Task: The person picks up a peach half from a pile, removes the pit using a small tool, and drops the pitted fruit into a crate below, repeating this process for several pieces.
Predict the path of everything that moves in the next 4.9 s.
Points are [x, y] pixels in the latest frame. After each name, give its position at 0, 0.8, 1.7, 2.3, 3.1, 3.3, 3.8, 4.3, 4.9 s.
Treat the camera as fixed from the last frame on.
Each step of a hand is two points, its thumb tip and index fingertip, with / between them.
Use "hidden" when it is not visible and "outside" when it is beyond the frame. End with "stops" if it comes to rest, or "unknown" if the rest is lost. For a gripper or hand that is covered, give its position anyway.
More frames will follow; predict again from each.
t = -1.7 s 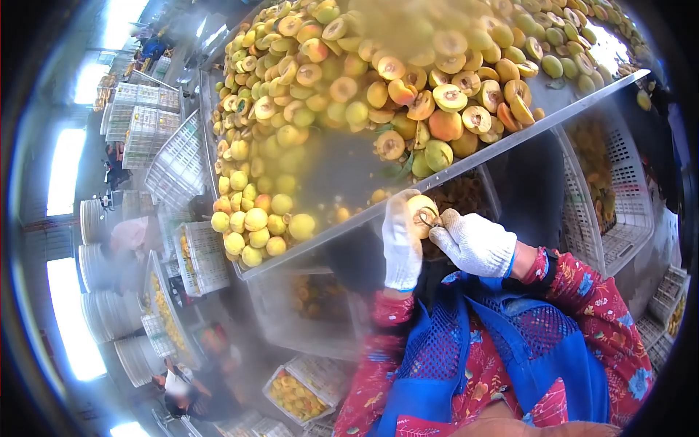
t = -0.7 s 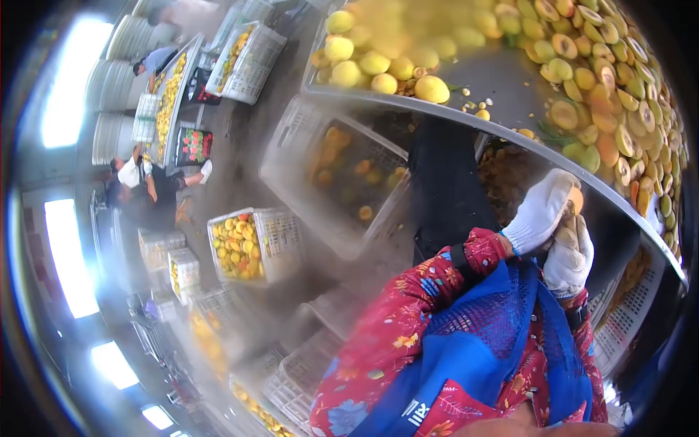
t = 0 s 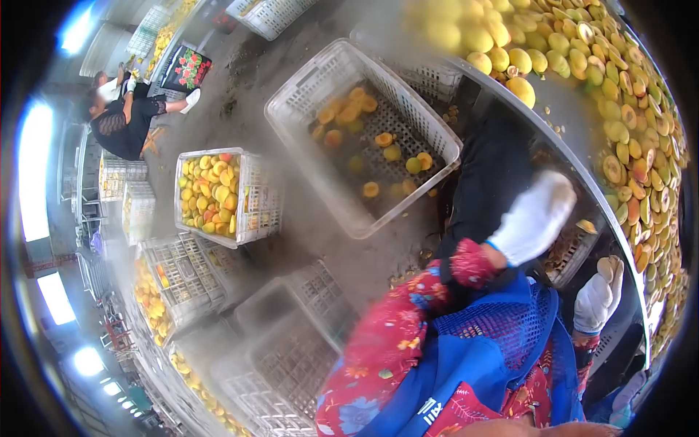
small metal pitting tool: [597, 250] [592, 245] [631, 230] [609, 239] [602, 242] [609, 242] [599, 242] [599, 244] [596, 254]
yellow peach half: hidden hidden [627, 209] [614, 227] [610, 227] [618, 231] [607, 232] [605, 234] [606, 247]
left hand: [565, 199]/[560, 192] [518, 103]/[506, 91] [635, 175]/[631, 198] [623, 209]/[612, 217] [616, 204]/[611, 209] [625, 221]/[618, 213] [615, 207]/[609, 224] [613, 213]/[608, 221] [616, 224]/[608, 237]
right hand: [620, 266]/[612, 265] [594, 259]/[586, 245] [628, 244]/[627, 242] [608, 249]/[601, 248] [602, 252]/[595, 251] [613, 247]/[593, 257] [602, 250]/[587, 254] [603, 247]/[584, 252] [598, 260]/[585, 263]

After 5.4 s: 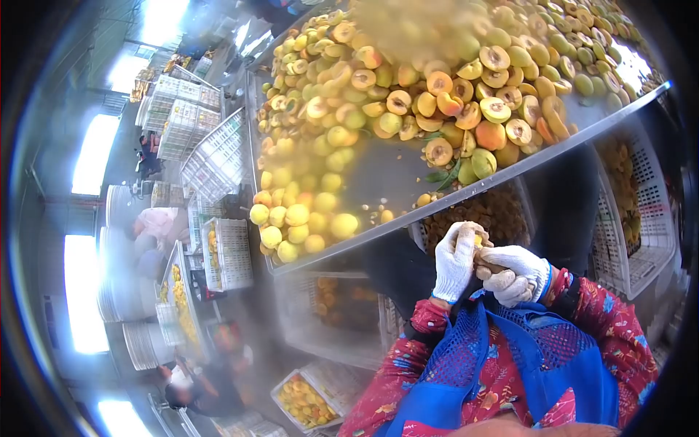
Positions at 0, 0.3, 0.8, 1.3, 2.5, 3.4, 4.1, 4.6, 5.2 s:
small metal pitting tool: [485, 260] [486, 264] [480, 244] [480, 232] [480, 243] [482, 237] [496, 221] [477, 204] [477, 235]
yellow peach half: [476, 239] [477, 243] [438, 249] hidden hidden hidden hidden hidden hidden
orange-fleshed peach half: [438, 151] [438, 151] [438, 151] [438, 151] [469, 236] hidden hidden hidden hidden
yellow-green peach half: [467, 173] [467, 173] [467, 173] [467, 173] [467, 173] [467, 173] [397, 186] [458, 219] [458, 230]
left hand: [469, 226]/[480, 231] [472, 234]/[479, 238] [431, 238]/[444, 238] [437, 151]/[416, 136] [462, 225]/[466, 221] [380, 252]/[367, 243] [397, 178]/[398, 173] [463, 219]/[458, 207] [437, 217]/[461, 211]
right hand: [485, 250]/[491, 272] [489, 252]/[494, 273] [482, 225]/[484, 252] [487, 238]/[477, 233] [480, 245]/[487, 270] [486, 241]/[491, 261] [501, 231]/[504, 247] [473, 218]/[478, 205] [480, 245]/[489, 242]

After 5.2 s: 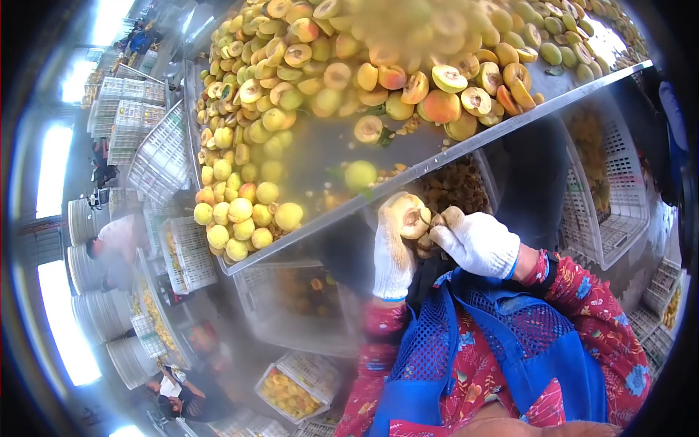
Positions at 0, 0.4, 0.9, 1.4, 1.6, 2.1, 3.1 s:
small metal pitting tool: [433, 222] [429, 229] [437, 232] [451, 237] [445, 240] [427, 234] [428, 222]
yellow-green peach half: [411, 216] [417, 222] [426, 220] [436, 218] [429, 220] hidden hidden
green peach half: [360, 176] [360, 176] [360, 176] [360, 176] [360, 176] [360, 176] [412, 216]
left hand: [384, 205]/[412, 195] [394, 217]/[409, 204] [421, 215]/[419, 201] [422, 211]/[438, 204] [414, 214]/[427, 205] [324, 217]/[306, 216] [388, 203]/[401, 190]
right hand: [436, 234]/[447, 228] [430, 244]/[443, 237] [441, 229]/[455, 257] [456, 225]/[460, 252] [447, 226]/[453, 251] [435, 240]/[445, 256] [430, 239]/[441, 229]

